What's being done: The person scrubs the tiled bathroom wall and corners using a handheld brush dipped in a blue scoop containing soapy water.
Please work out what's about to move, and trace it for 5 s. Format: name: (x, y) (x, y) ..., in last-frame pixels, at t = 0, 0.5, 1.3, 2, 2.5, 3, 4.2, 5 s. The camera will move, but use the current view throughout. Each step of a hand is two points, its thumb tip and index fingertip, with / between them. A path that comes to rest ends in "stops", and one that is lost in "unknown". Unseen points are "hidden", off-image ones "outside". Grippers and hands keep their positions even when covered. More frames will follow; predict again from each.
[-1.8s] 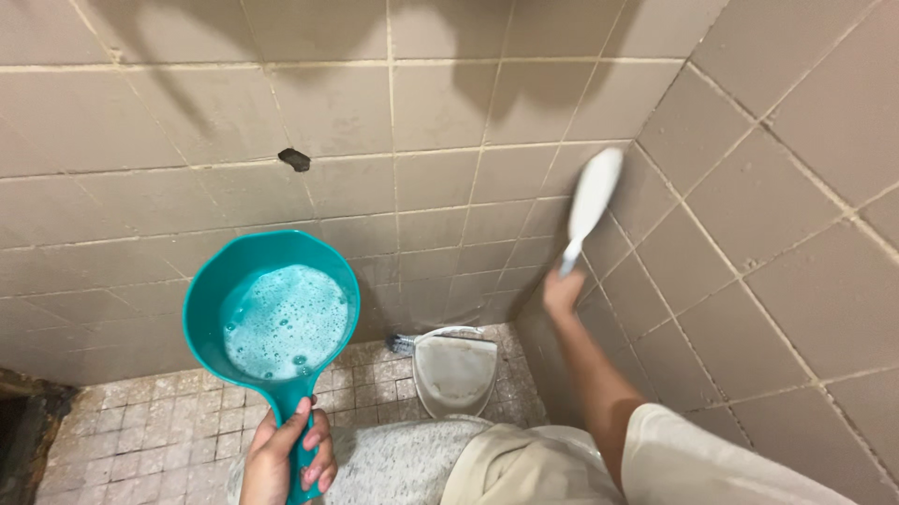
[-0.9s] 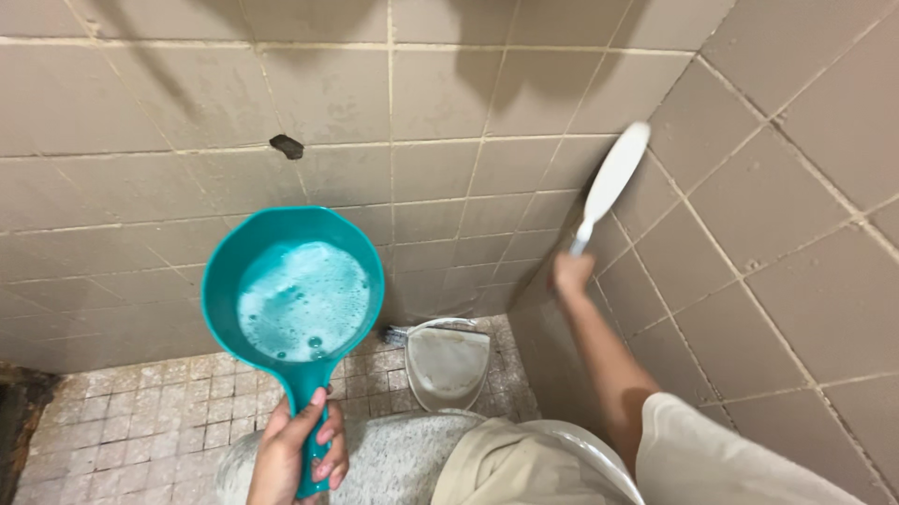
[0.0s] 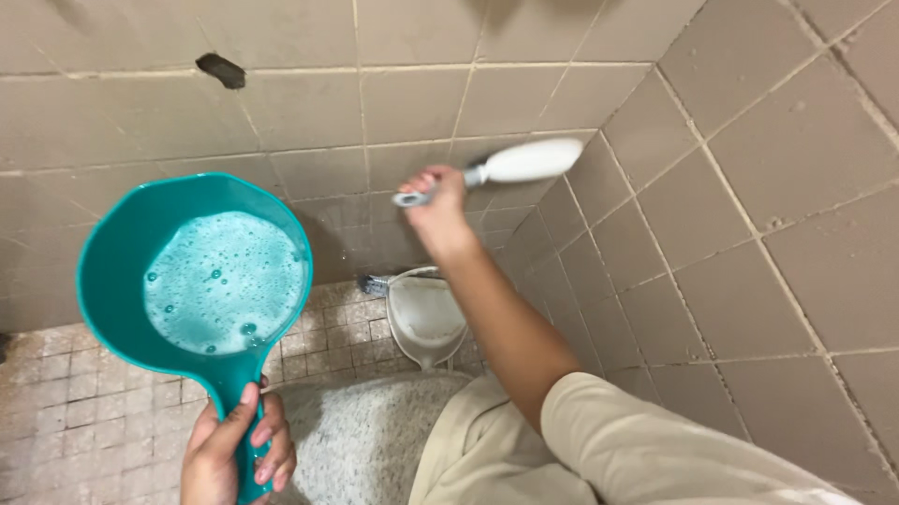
teal plastic water scoop: (199, 283) (202, 291) (126, 406) outside outside outside outside outside
white hand brush with dark bristles: (508, 166) (462, 242) (308, 275) outside outside outside outside (8, 295)
left hand: (244, 393)/(266, 385) (244, 397)/(267, 390) (199, 462)/(202, 469) outside outside outside outside outside
right hand: (427, 176)/(428, 183) (416, 238)/(425, 247) (366, 345)/(376, 345) outside (104, 499)/(51, 504) (32, 475)/outside (89, 334)/(55, 324) (114, 322)/(95, 307)

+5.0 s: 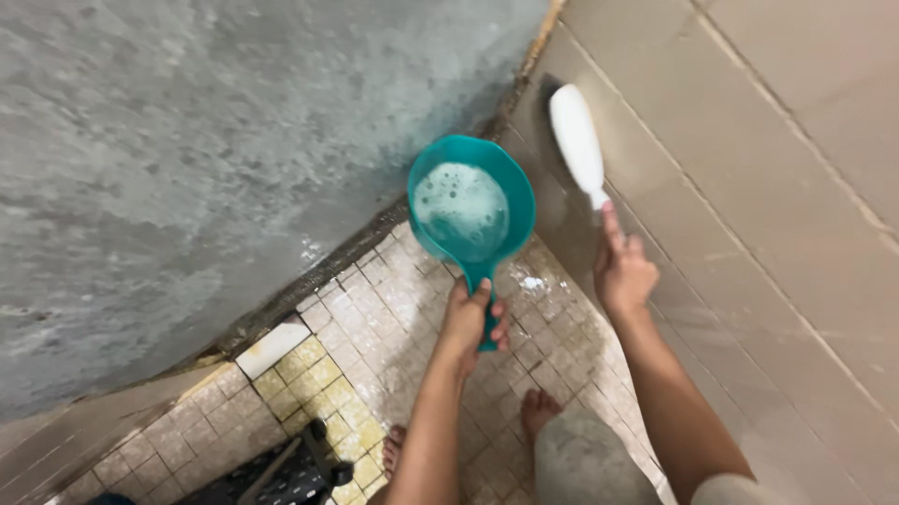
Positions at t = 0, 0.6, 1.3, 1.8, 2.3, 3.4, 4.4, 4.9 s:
teal plastic water scoop: (471, 210) (472, 201) (532, 238) (559, 272) (550, 300) (511, 322) (516, 314) (502, 298)
white hand brush with dark bristles: (582, 154) (585, 233) (742, 214) (721, 271) (670, 250) (666, 358) (580, 232) (598, 295)
left hand: (489, 284)/(488, 284) (486, 277)/(484, 284) (530, 315)/(525, 322) (553, 347)/(550, 355) (554, 366)/(551, 380) (526, 393)/(522, 400) (532, 388)/(528, 389) (524, 373)/(520, 377)
right hand: (609, 244)/(608, 218) (628, 274)/(609, 245) (760, 335)/(767, 304) (783, 369)/(767, 334) (743, 314)/(712, 271) (690, 364)/(682, 347) (600, 248)/(614, 250) (617, 302)/(624, 299)

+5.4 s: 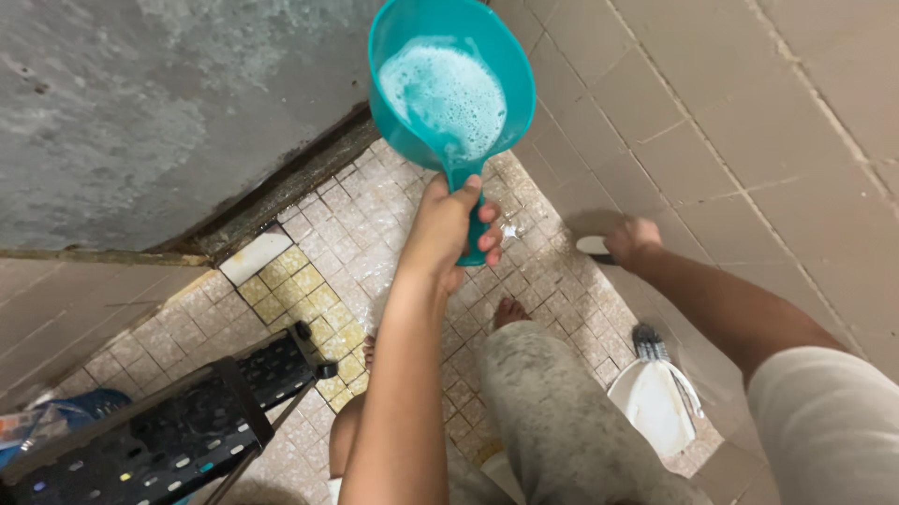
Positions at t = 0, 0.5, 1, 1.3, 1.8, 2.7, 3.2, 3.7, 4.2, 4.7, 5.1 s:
teal plastic water scoop: (451, 94) (459, 94) (472, 95) (472, 95) (495, 94) (537, 112) (567, 156) (661, 215) (503, 167) (404, 60) (425, 52)
white hand brush with dark bristles: (594, 245) (560, 196) (559, 198) (551, 161) (584, 222) (597, 199) (726, 332) (704, 360) (653, 246) (584, 53) outside
left hand: (476, 178)/(476, 182) (486, 179)/(484, 179) (495, 183)/(495, 180) (495, 178)/(495, 179) (514, 179)/(511, 181) (523, 201)/(515, 202) (540, 245)/(534, 250) (612, 311)/(603, 316) (498, 270)/(492, 282) (408, 195)/(407, 206) (398, 193)/(395, 206)
right hand: (614, 250)/(614, 247) (560, 207)/(558, 183) (579, 204)/(569, 194) (581, 175)/(580, 172) (585, 236)/(590, 204) (626, 227)/(626, 210) (780, 384)/(759, 353) (751, 428)/(755, 402) (697, 345)/(705, 322) (664, 223)/(667, 194) (704, 183)/(697, 152)

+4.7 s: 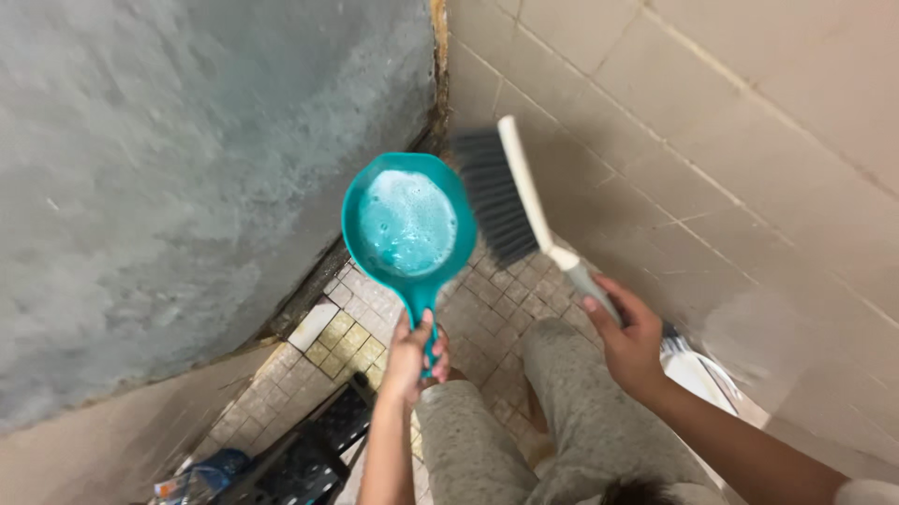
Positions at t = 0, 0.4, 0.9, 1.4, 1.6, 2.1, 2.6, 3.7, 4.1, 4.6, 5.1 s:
teal plastic water scoop: (410, 231) (420, 237) (495, 235) (594, 281) (644, 367) outside outside (865, 407) (866, 407) (874, 403) (837, 404)
white hand brush with dark bristles: (520, 203) (496, 211) (570, 237) (645, 320) (675, 427) outside outside outside outside outside outside
left hand: (429, 313)/(430, 319) (420, 330)/(420, 333) (455, 323)/(463, 318) (514, 347)/(506, 352) (536, 393)/(524, 397) outside outside (798, 410)/(787, 412) (808, 410)/(800, 413) (815, 405)/(807, 410) (784, 407)/(776, 407)
right hand: (592, 307)/(596, 281) (571, 316)/(575, 288) (605, 381)/(617, 355) (627, 478)/(640, 454) outside outside outside outside outside outside outside

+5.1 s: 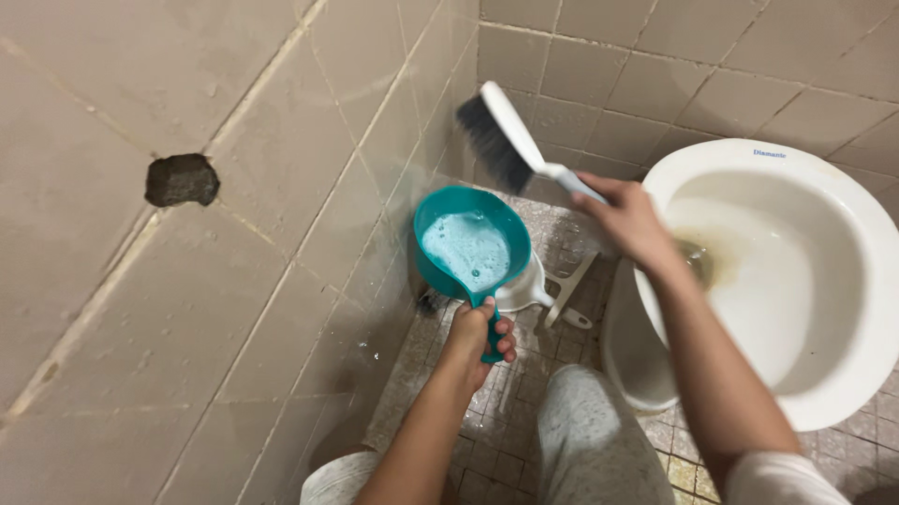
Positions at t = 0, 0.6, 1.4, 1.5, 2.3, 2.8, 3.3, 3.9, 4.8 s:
teal plastic water scoop: (472, 251) (476, 268) (462, 288) (459, 284) (437, 297) (435, 323) (426, 370) (415, 369) (437, 342)
white hand brush with dark bristles: (513, 143) (487, 261) (484, 73) (473, 114) (473, 78) (470, 162) (470, 150) (514, 218) (466, 316)
left hand: (491, 298)/(493, 306) (501, 306)/(502, 313) (486, 327)/(491, 335) (482, 328)/(486, 337) (465, 357)/(469, 369) (457, 386)/(462, 392) (452, 428)/(456, 433) (462, 427)/(460, 434) (473, 402)/(471, 407)
right hand: (577, 197)/(576, 177) (550, 267)/(537, 250) (473, 157)/(488, 130) (473, 154)/(485, 129) (473, 168)/(490, 134) (470, 203)/(480, 182) (458, 213)/(475, 191) (532, 276)/(540, 249) (536, 338)/(518, 328)

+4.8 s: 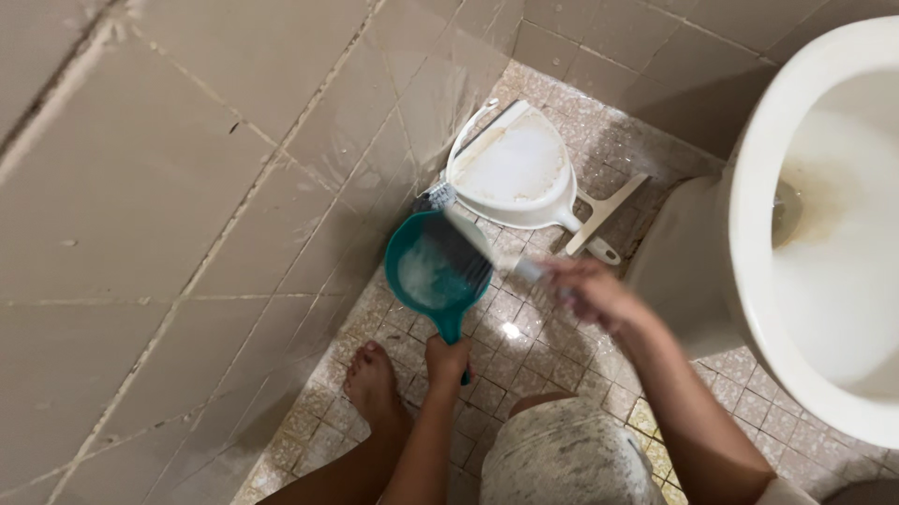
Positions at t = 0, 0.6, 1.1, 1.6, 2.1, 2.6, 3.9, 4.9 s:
teal plastic water scoop: (438, 272) (442, 264) (448, 271) (442, 274) (446, 274) (443, 277) (439, 286) (427, 299)
white hand brush with dark bristles: (478, 248) (505, 165) (515, 173) (538, 184) (538, 179) (555, 192) (507, 223) (562, 195)
left hand: (469, 340)/(467, 346) (477, 329)/(475, 339) (486, 337)/(485, 345) (486, 336)/(486, 348) (486, 336)/(485, 347) (486, 338)/(483, 347) (488, 344)/(482, 351) (482, 348)/(479, 355)
right hand: (554, 284)/(535, 269) (546, 172)/(546, 171) (549, 186)/(562, 184) (576, 222)/(586, 217) (572, 213)/(572, 204) (586, 236)/(591, 234) (555, 278)/(559, 260) (581, 242)/(587, 231)

